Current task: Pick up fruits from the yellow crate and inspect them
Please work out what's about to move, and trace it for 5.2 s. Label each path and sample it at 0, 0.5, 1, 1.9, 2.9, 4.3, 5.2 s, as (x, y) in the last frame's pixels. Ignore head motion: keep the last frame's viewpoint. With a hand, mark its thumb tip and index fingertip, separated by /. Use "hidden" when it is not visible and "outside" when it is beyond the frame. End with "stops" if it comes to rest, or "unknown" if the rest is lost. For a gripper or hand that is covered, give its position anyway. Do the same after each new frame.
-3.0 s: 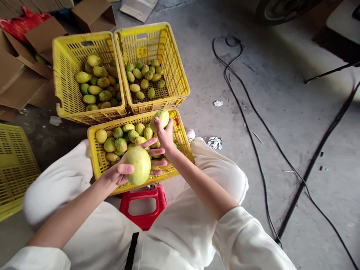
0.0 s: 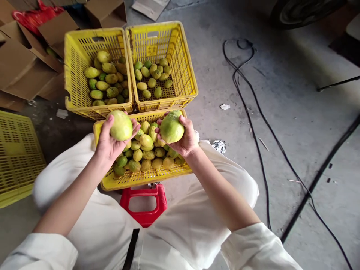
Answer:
smooth yellow-green lemon: (120, 126) (157, 148) (150, 152) (137, 126) (124, 127) (128, 122) (133, 134)
large green-yellow lemon: (172, 127) (171, 124) (176, 122) (173, 117) (172, 120) (165, 124) (165, 126)
left hand: (110, 111)/(123, 110) (172, 159)/(159, 143) (165, 152)/(153, 144) (126, 117)/(134, 116) (118, 110)/(129, 115) (123, 113)/(126, 113) (145, 141)/(136, 129)
right hand: (178, 114)/(167, 115) (168, 119)/(177, 112) (187, 110)/(177, 111) (184, 110)/(168, 109) (184, 110)/(170, 111) (175, 113)/(164, 115) (167, 116)/(161, 119)

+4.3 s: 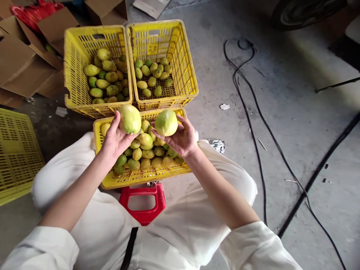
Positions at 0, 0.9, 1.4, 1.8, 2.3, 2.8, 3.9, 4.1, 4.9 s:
smooth yellow-green lemon: (129, 120) (135, 133) (133, 131) (130, 131) (128, 116) (123, 122) (128, 124) (128, 127) (128, 130)
large green-yellow lemon: (166, 123) (163, 124) (154, 127) (157, 126) (166, 123) (170, 123) (178, 123) (173, 122) (169, 120)
left hand: (124, 110)/(128, 111) (146, 140)/(137, 127) (128, 116)/(132, 120) (135, 122)/(131, 121) (117, 110)/(123, 103) (113, 107)/(125, 106) (122, 115)/(129, 109) (131, 119)/(136, 115) (130, 119)/(133, 117)
right hand: (176, 111)/(165, 114) (168, 114)/(162, 118) (156, 126)/(154, 120) (163, 117)/(157, 116) (167, 114)/(161, 114) (170, 112)/(162, 113) (182, 110)/(166, 108) (175, 113)/(162, 112) (172, 112)/(166, 111)

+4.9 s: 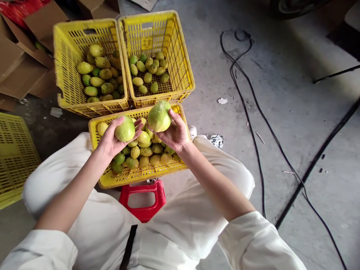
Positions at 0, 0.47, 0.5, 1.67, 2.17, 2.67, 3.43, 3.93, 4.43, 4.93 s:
smooth yellow-green lemon: (125, 129) (129, 125) (129, 125) (104, 127) (126, 139) (156, 62) stops
large green-yellow lemon: (159, 117) (159, 119) (159, 119) (144, 109) (79, 84) stops
bumpy green lemon: hidden hidden hidden hidden hidden hidden (133, 144) (133, 144) (127, 139) (128, 160)
bumpy yellow lemon with green patch: (144, 140) (144, 140) (144, 140) (144, 140) (144, 140) (144, 140) (144, 140) (144, 139) (144, 137) (166, 165)
left hand: (124, 117)/(128, 116) (121, 116)/(122, 113) (122, 116)/(122, 114) (77, 122)/(83, 121) (111, 136)/(116, 134) (75, 40)/(111, 54) unknown
right hand: (167, 108)/(161, 108) (171, 104)/(157, 108) (170, 104)/(156, 108) (145, 103)/(137, 105) (204, 147)/(197, 142) (212, 149)/(209, 143) (175, 147)/(178, 137) (143, 145)/(148, 130) (137, 139)/(144, 131) (166, 127)/(148, 140)

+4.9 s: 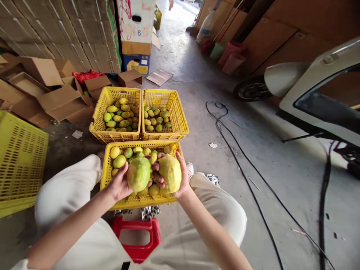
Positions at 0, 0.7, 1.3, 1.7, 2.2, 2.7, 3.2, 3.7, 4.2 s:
bumpy green lemon: (139, 173) (140, 167) (137, 167) (137, 160) (139, 163) (136, 160) (137, 161) (138, 162) (138, 164)
bumpy yellow lemon with green patch: (170, 173) (165, 169) (168, 165) (165, 162) stops
left hand: (134, 158)/(140, 155) (139, 153)/(147, 157) (130, 154)/(144, 154) (131, 151)/(145, 152) (133, 150)/(145, 148) stops
right hand: (171, 150)/(159, 156) (167, 156)/(158, 160) (171, 152)/(158, 154) (169, 152)/(157, 153) (170, 156)/(162, 153) (170, 153)/(159, 148) (170, 151)/(161, 146) (168, 153)/(158, 147) (169, 151)/(158, 145)

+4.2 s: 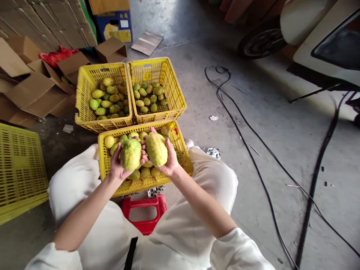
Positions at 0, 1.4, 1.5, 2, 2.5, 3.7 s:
left hand: (120, 139)/(134, 135) (125, 142)/(133, 139) (128, 141)/(134, 139) (119, 137)/(132, 133) (121, 140)/(133, 133) (125, 139)/(132, 137)

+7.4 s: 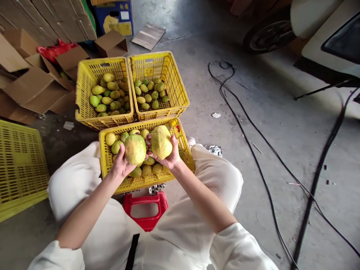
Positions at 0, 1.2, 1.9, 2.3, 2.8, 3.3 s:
bumpy green lemon: (135, 149) (126, 153) (127, 153) (130, 154) (131, 149) (128, 152)
left hand: (122, 135)/(134, 131) (117, 138)/(130, 140) (119, 140)/(130, 138) (128, 145)/(134, 142) (119, 139)/(128, 133) (122, 144)/(131, 139)
right hand: (166, 127)/(152, 133) (162, 135)/(148, 132) (165, 139)/(151, 130) (162, 134)/(153, 132) (168, 135)/(151, 129) (171, 129)/(157, 129)

